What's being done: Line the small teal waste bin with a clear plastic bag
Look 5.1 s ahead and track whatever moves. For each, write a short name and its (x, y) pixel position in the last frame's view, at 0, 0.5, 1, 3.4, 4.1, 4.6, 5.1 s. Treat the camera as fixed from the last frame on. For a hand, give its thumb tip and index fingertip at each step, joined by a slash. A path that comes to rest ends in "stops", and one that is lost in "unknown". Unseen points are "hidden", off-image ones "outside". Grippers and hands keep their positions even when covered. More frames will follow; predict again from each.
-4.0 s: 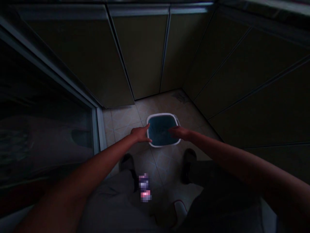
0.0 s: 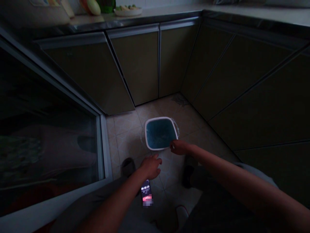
white hinged bin rim: (161, 133) (158, 126) (159, 110) stops
clear plastic bag: (161, 134) (161, 134) (161, 134) (161, 134) (169, 152) (184, 176) (172, 186)
left hand: (160, 171)/(161, 165) (158, 166)/(161, 160) (159, 162)/(161, 149) (136, 134)/(138, 137) (81, 133)/(96, 134) outside (112, 174)/(118, 176)
right hand: (173, 149)/(172, 150) (173, 128)/(173, 129) (171, 108)/(168, 104) (182, 122)/(181, 126) (231, 109)/(233, 121) unknown

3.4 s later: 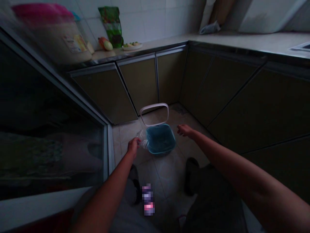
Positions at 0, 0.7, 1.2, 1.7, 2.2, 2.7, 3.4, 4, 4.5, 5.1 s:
white hinged bin rim: (155, 115) (155, 115) (155, 115) (155, 115) (155, 115) (155, 115) (154, 115) (160, 138) stops
clear plastic bag: (160, 138) (158, 143) (169, 161) (166, 179) (162, 181) (162, 165) stops
left hand: (138, 138)/(140, 140) (104, 126)/(111, 128) (85, 185)/(93, 181) (119, 161)/(122, 164) (137, 152)/(136, 152) (138, 149)/(137, 147) (142, 148)/(142, 145) (147, 155)/(145, 156) (154, 153)/(148, 159) (93, 118)/(121, 141)
right hand: (178, 126)/(177, 130) (201, 111)/(204, 120) unknown

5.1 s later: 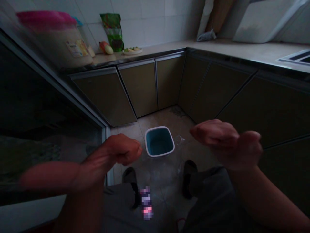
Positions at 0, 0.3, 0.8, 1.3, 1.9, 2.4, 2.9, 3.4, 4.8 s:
white hinged bin rim: (160, 141) (160, 141) (160, 141) (160, 141) (158, 139) (154, 130) (152, 118) (152, 116) (153, 133)
left hand: (99, 124)/(123, 145) (118, 106)/(130, 120) (136, 119)/(131, 127) (142, 148)/(141, 150) (141, 153)/(142, 154) (141, 155)/(141, 156) (141, 156)/(138, 159) (141, 156)/(138, 161) (132, 161)/(123, 164)
right hand: (232, 112)/(209, 131) (185, 101)/(181, 114) (174, 114)/(178, 120) (166, 151)/(166, 152) (165, 149)/(165, 151) (160, 127)/(161, 128) (158, 112)/(159, 109) (162, 115)/(160, 106) (198, 136)/(199, 142)

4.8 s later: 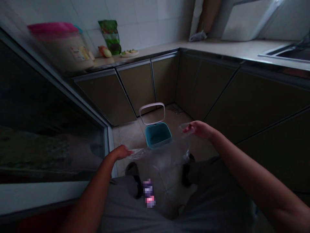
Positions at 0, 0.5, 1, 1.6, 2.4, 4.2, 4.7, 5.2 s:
clear plastic bag: (162, 152) (162, 162) (161, 177) (159, 130) (157, 126) (154, 127) (156, 131) (158, 134)

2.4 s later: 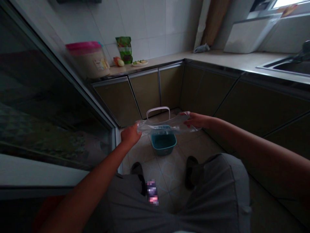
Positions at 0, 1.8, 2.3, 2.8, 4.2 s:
clear plastic bag: (163, 126) (160, 127) (162, 131) (163, 135) (163, 137)
left hand: (142, 132)/(139, 122) (151, 124)/(150, 122) (154, 129)/(152, 128) (149, 130)/(148, 129) (156, 150)/(155, 147)

